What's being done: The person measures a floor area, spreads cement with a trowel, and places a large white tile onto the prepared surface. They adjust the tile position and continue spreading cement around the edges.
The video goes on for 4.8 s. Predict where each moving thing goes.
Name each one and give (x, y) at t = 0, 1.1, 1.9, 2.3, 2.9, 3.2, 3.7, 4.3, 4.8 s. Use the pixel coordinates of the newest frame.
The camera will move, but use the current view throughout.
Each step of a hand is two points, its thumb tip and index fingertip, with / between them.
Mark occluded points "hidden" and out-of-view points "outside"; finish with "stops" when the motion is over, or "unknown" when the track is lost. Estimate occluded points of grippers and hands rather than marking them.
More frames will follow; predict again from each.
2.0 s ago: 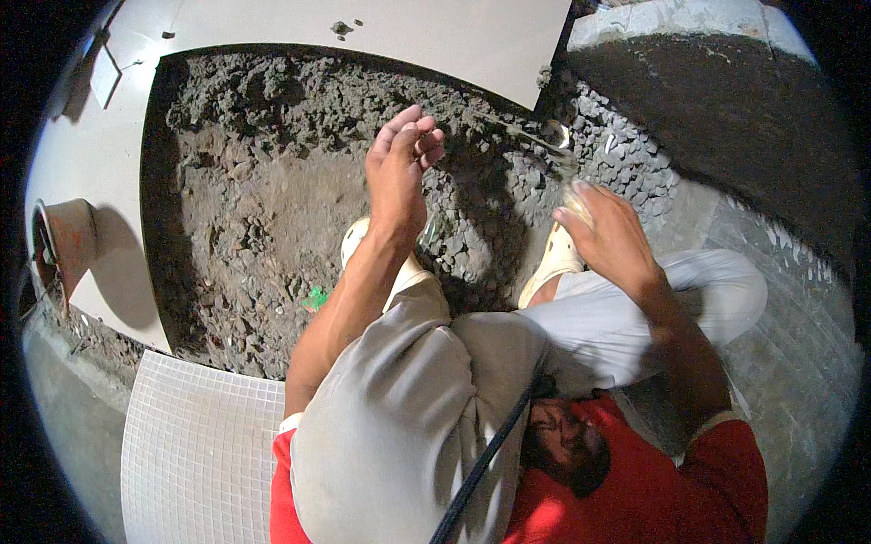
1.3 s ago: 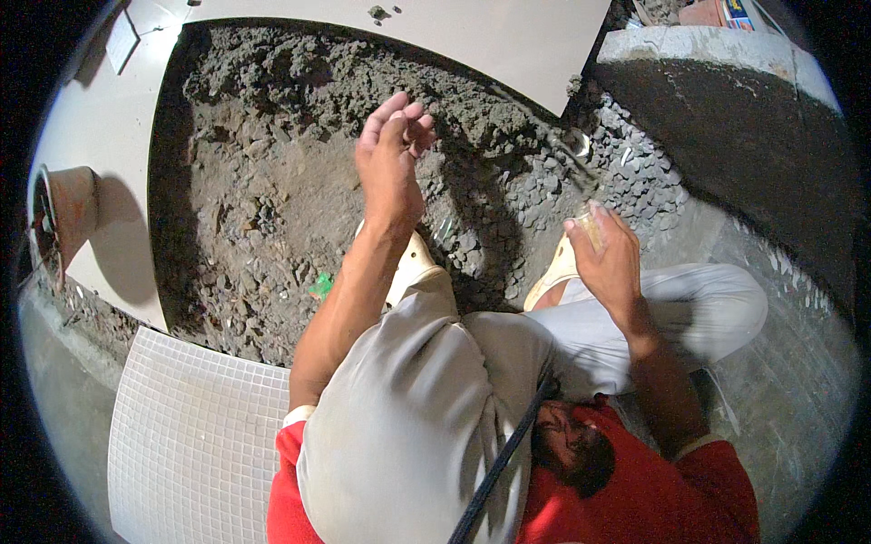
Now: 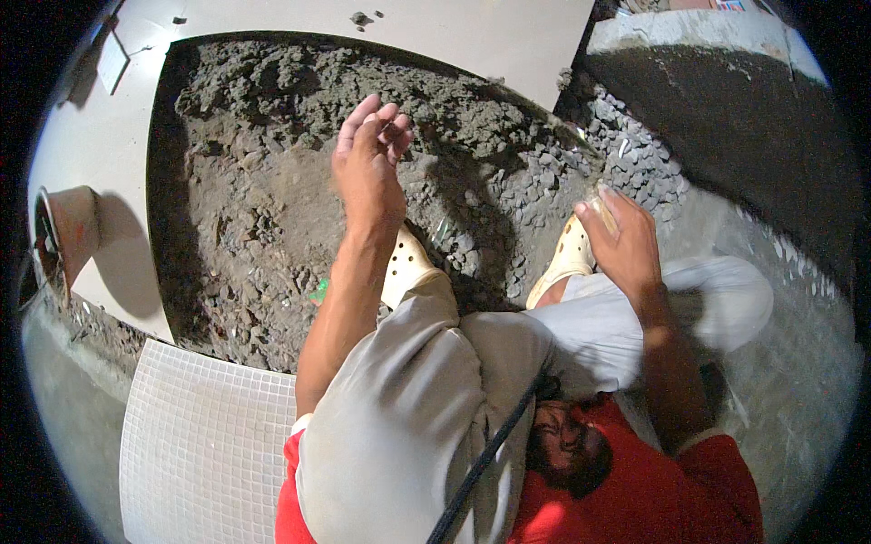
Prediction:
pointed trowel with wooden handle: (585, 154) (511, 118) (457, 92) (452, 109) (356, 73) (376, 64) (412, 63) (323, 70) (251, 58)
left hand: (374, 115)/(372, 100) (321, 130)/(321, 114) (299, 137)/(301, 121) (273, 140)/(275, 126) (161, 117)/(158, 108) (147, 109)/(133, 102) (166, 105)/(149, 98) (162, 103)/(151, 88) (168, 104)/(146, 90)
right hand: (575, 207)/(594, 193) (512, 161)/(536, 146) (447, 129)/(475, 113) (444, 156)/(468, 134) (361, 119)/(393, 117) (375, 112)/(409, 103) (416, 119)/(452, 104) (336, 116)/(363, 97) (269, 103)/(300, 86)

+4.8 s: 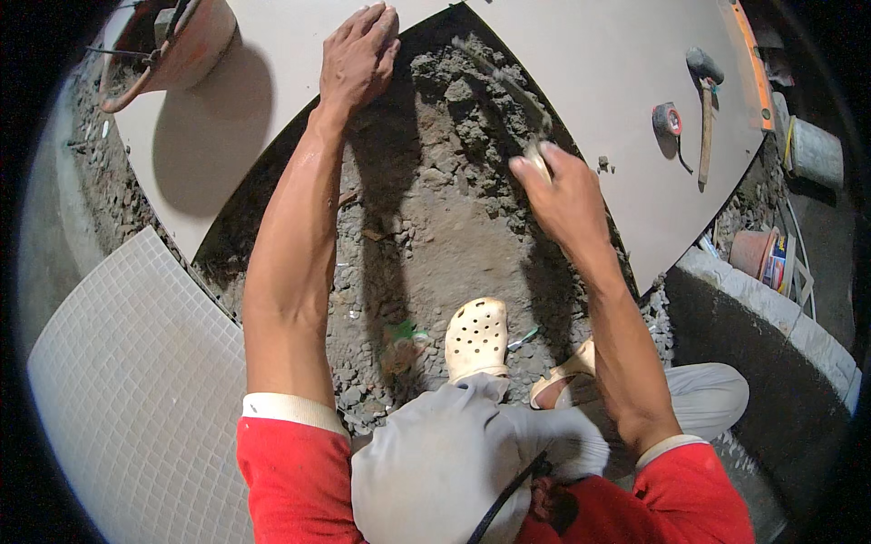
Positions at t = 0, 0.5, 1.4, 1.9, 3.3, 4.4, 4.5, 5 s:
pointed trowel with wooden handle: (531, 113) (545, 134) (528, 90) (522, 81) (513, 97) (524, 123) (529, 114) (590, 238)
right hand: (520, 166)/(539, 171) (536, 187)/(552, 187) (518, 140)/(533, 151) (513, 121)/(519, 137) (484, 126)/(488, 140) (504, 173)/(512, 170) (507, 155)/(509, 158) (575, 280)/(585, 268)

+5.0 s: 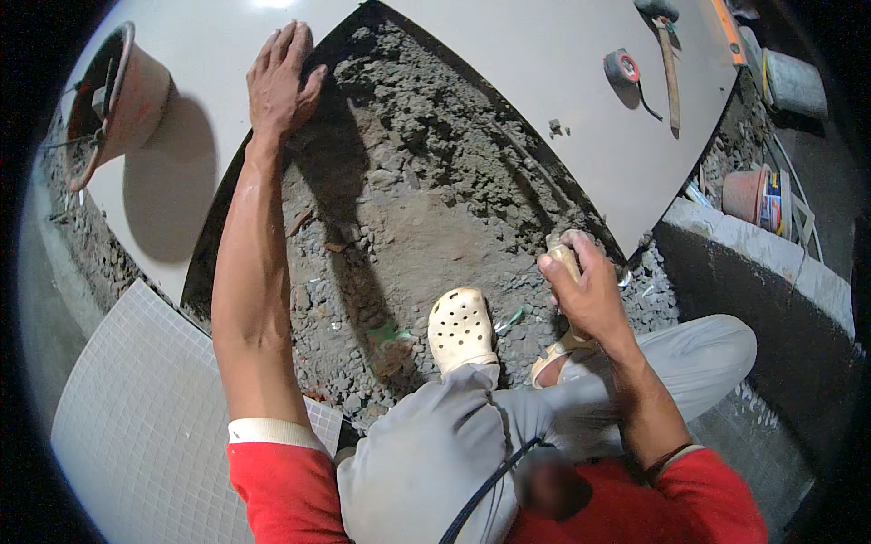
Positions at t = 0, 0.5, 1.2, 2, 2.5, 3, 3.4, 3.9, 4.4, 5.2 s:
pointed trowel with wooden handle: (555, 208) (566, 208) (583, 208) (606, 256) (615, 234) (600, 240) (616, 269) (622, 269) (609, 253) (607, 245)
right hand: (544, 256)/(558, 241) (554, 257)/(572, 235) (575, 257)/(575, 249) (595, 301)/(603, 290) (611, 282)/(622, 269) (595, 294)/(606, 280) (606, 315)/(621, 297) (614, 322)/(622, 309) (594, 301)/(606, 286) (594, 291)/(603, 277)

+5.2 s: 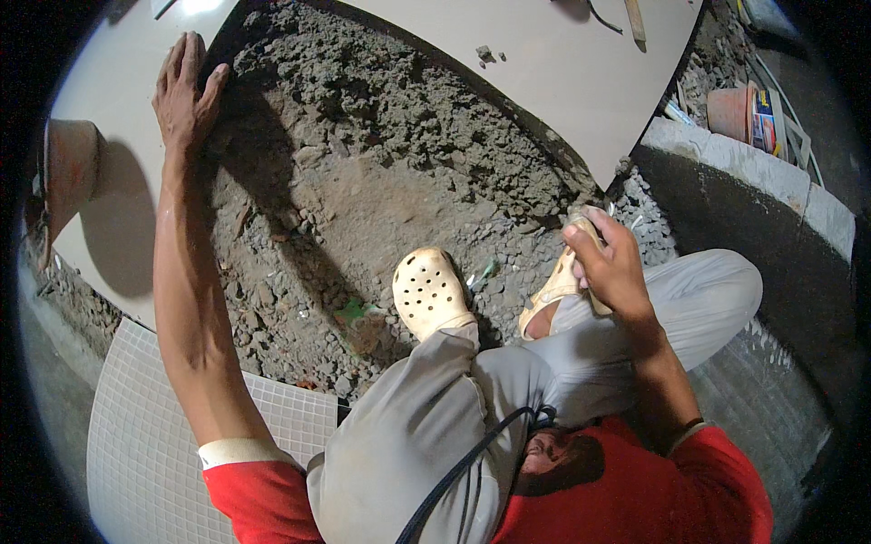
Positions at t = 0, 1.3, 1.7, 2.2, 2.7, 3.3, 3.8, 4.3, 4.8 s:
pointed trowel with wooden handle: (577, 178) (590, 197) (602, 227) (632, 224) (609, 203) (591, 199) (593, 208) (623, 238) (641, 209)
right hand: (568, 233)/(579, 214) (576, 254)/(589, 233) (595, 296)/(614, 262) (621, 294)/(634, 267) (599, 267)/(621, 240) (582, 256)/(588, 243) (589, 275)/(598, 253) (614, 300)/(628, 276) (644, 271)/(654, 257)

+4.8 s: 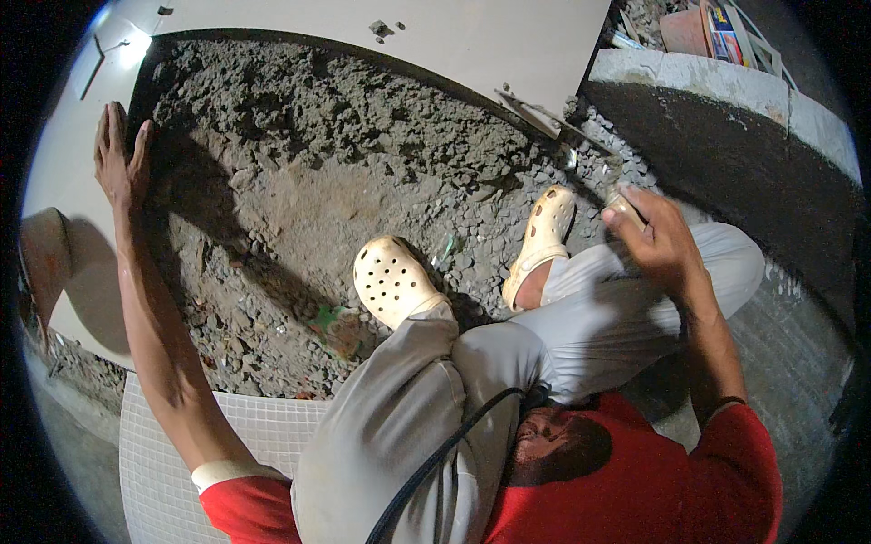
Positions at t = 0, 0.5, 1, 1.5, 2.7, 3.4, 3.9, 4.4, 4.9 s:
pointed trowel with wooden handle: (599, 150) (592, 150) (602, 179) (600, 176) (580, 194) (588, 172) (603, 188) (578, 168) (606, 184)
right hand: (616, 216)/(625, 199) (609, 214)/(617, 205) (613, 249)/(622, 222) (595, 251)/(610, 224) (584, 254)/(598, 238) (592, 239)/(605, 217) (598, 245)/(612, 240) (579, 235)/(596, 208) (604, 251)/(611, 243)

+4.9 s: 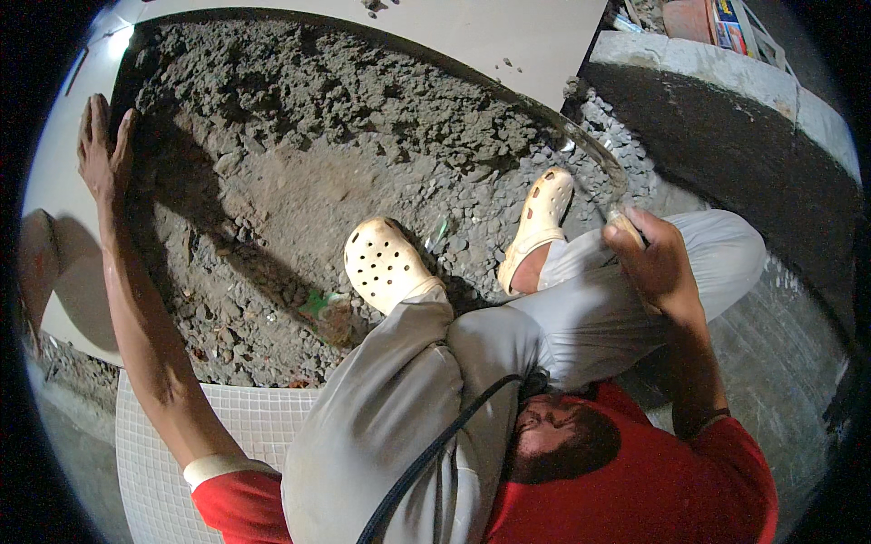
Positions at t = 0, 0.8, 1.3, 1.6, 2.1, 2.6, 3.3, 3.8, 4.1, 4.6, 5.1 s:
pointed trowel with wooden handle: (607, 167) (596, 169) (730, 159) (647, 146) (630, 168) (571, 158) (592, 155) (612, 152) (615, 134) (626, 129) (580, 155)
left hand: (126, 110)/(98, 94) (125, 111)/(96, 94) (121, 121)/(93, 104) (118, 105)/(107, 87) (480, 84)/(480, 49) (503, 121)/(545, 93) (511, 129)/(513, 133) (501, 105)/(508, 114) (498, 101)/(499, 108) (493, 100)/(486, 105) (486, 101)/(475, 107)
right hand: (605, 235)/(611, 227) (607, 238)/(615, 223) (745, 243)/(756, 205) (662, 201)/(644, 195) (639, 207)/(617, 200) (596, 189)/(580, 203) (618, 192)/(612, 177) (631, 197)/(635, 177) (636, 182)/(640, 162) (642, 180)/(647, 163) (599, 181)/(592, 204)

